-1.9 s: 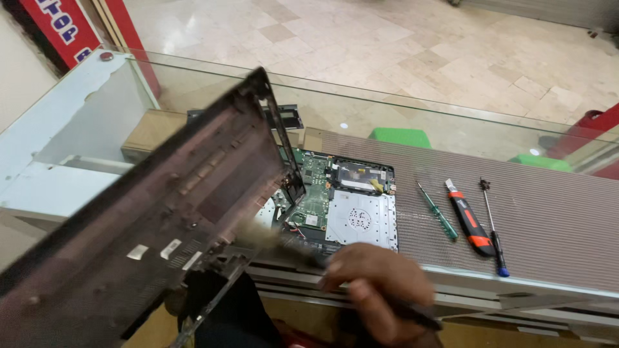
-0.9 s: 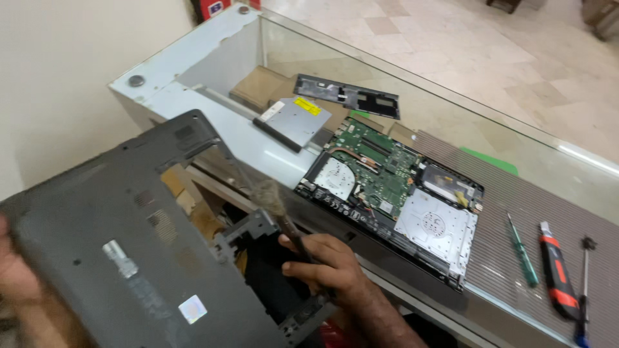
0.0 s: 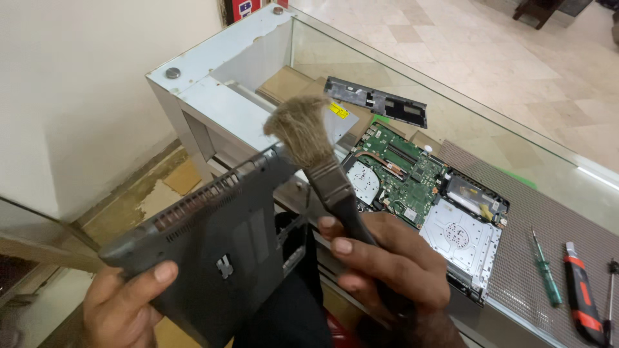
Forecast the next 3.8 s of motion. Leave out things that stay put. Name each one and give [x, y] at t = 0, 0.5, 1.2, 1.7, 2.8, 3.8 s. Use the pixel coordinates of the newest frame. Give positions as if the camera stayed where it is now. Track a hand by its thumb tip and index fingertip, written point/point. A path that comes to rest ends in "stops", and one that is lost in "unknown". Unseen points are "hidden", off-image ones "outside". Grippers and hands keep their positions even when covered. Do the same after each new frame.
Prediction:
dark gray laptop bottom cover: [222, 251] [244, 252] [248, 265] [237, 274] [242, 263] [229, 238]
paintbrush with black handle: [346, 213] [341, 231] [386, 227] [389, 236] [357, 264] [298, 268]
left hand: [173, 277]/[156, 253] [174, 262]/[179, 178] [204, 292]/[193, 220] [170, 303]/[152, 230] [170, 276]/[145, 218] [157, 231]/[131, 186]
right hand: [345, 279]/[338, 246] [366, 266]/[343, 248] [396, 248]/[379, 238] [396, 257]/[379, 242] [364, 304]/[355, 290] [319, 303]/[301, 284]

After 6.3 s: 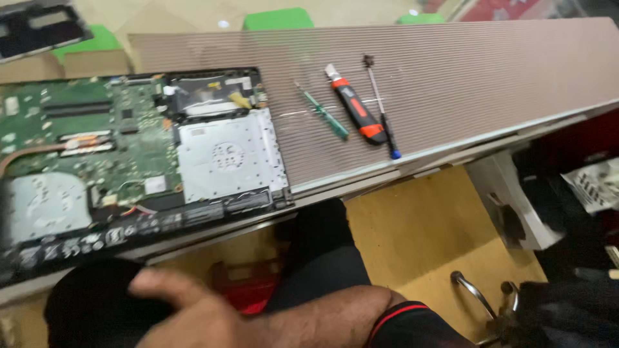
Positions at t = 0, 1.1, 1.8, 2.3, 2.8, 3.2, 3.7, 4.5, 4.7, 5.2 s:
paintbrush with black handle: hidden outside [329, 156] [316, 147] [314, 143] [314, 140] [314, 142] [313, 147] stops
right hand: outside/[140, 337] outside [330, 185]/[324, 163] [316, 175]/[311, 159] [313, 165]/[309, 156] [312, 163]/[309, 155] [312, 165]/[311, 152] [313, 168]/[309, 155] stops

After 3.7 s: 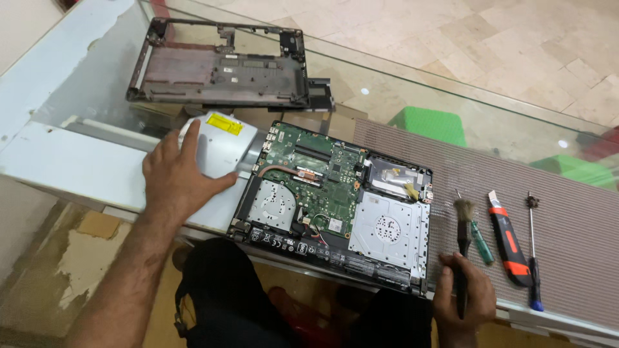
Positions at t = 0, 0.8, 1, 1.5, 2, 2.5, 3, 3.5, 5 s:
paintbrush with black handle: [462, 249] [462, 254] [462, 254] [461, 256] [447, 329] outside outside outside outside
silver optical drive with yellow label: [218, 147] [190, 191] [190, 191] [146, 230] [235, 293] [297, 328] outside outside outside
left hand: [235, 176]/[193, 121] [195, 230]/[156, 199] [170, 240]/[125, 238] [141, 258]/[112, 234] [198, 325]/[188, 276] outside/[258, 342] outside/[303, 332] outside/[325, 342] outside/[328, 345]
right hand: [451, 266]/[456, 256] [452, 269]/[455, 259] [452, 269]/[454, 258] [453, 271]/[454, 260] outside/[465, 328] outside outside outside outside

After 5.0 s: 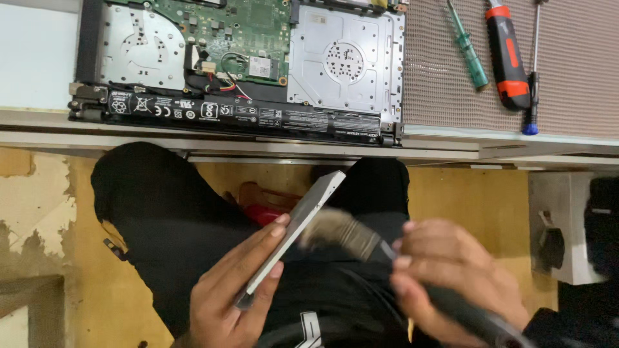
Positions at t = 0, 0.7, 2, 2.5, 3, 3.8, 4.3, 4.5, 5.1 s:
paintbrush with black handle: [406, 271] [462, 256] [495, 295] [479, 296] [402, 279] [387, 314] [429, 202] [415, 237] [471, 242]
silver optical drive with yellow label: [292, 237] [296, 249] [249, 234] [252, 227] [245, 199] [248, 201] [334, 301] [348, 326] [297, 258]
left hand: [279, 269]/[278, 231] [281, 273]/[279, 239] [194, 226]/[225, 198] [197, 224]/[219, 189] [182, 241]/[206, 188] [194, 219]/[229, 189] [298, 268]/[319, 231] [316, 275]/[333, 227] [221, 217]/[265, 203]
right hand: [390, 293]/[394, 287] [448, 288]/[451, 259] outside/[506, 295] [489, 294]/[447, 283] [387, 313]/[373, 285] [388, 334]/[368, 311] [378, 297]/[384, 234] [380, 318]/[388, 291] [563, 336]/[472, 231]

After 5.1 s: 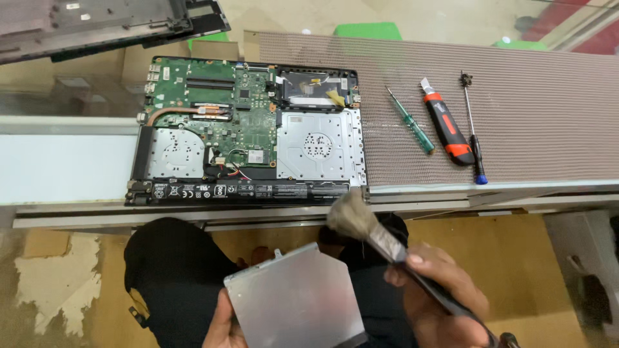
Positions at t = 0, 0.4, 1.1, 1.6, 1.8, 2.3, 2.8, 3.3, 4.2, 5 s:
paintbrush with black handle: [411, 269] [339, 317] [329, 328] [337, 330] [345, 316] [351, 309] [359, 290] outside [355, 304] [323, 296]
silver optical drive with yellow label: [295, 304] [274, 291] [255, 289] [228, 278] [213, 285] [212, 285] [215, 285] [229, 283] [246, 324] [218, 324]
left hand: [230, 271]/[268, 257] [206, 297]/[264, 268] [214, 319]/[251, 272] [170, 318]/[213, 253] [160, 341]/[193, 257] [160, 340]/[193, 261] [177, 325]/[203, 265] [210, 306]/[204, 267] [267, 277]/[267, 330] [273, 275]/[272, 297]
right hand: [478, 335]/[415, 261] [344, 334]/[336, 323] [333, 318]/[328, 319] [338, 329]/[332, 322] [342, 325]/[338, 319] [351, 318]/[343, 309] [352, 312]/[346, 303] outside [373, 326]/[356, 303] [320, 312]/[316, 307]

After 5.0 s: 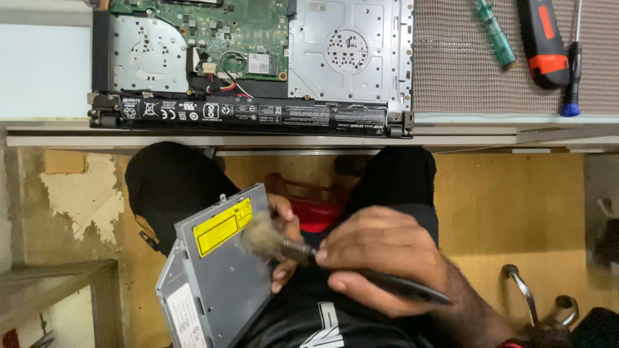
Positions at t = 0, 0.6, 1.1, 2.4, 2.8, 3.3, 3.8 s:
paintbrush with black handle: [339, 263] [349, 240] [334, 304] [317, 293] [311, 241] [418, 245] [465, 126]
silver optical drive with yellow label: [218, 271] [201, 269] [223, 266] [302, 220] [238, 231] [120, 147] outside
left hand: [280, 220]/[278, 246] [274, 204]/[302, 217] [242, 223]/[270, 201] [313, 309]/[294, 246] [239, 267]/[231, 246] unknown
right hand: [335, 283]/[329, 274] [337, 266]/[335, 258] [341, 330]/[318, 301] [304, 301]/[302, 254] [316, 303]/[294, 268] [434, 291]/[403, 267] [441, 143]/[446, 134]

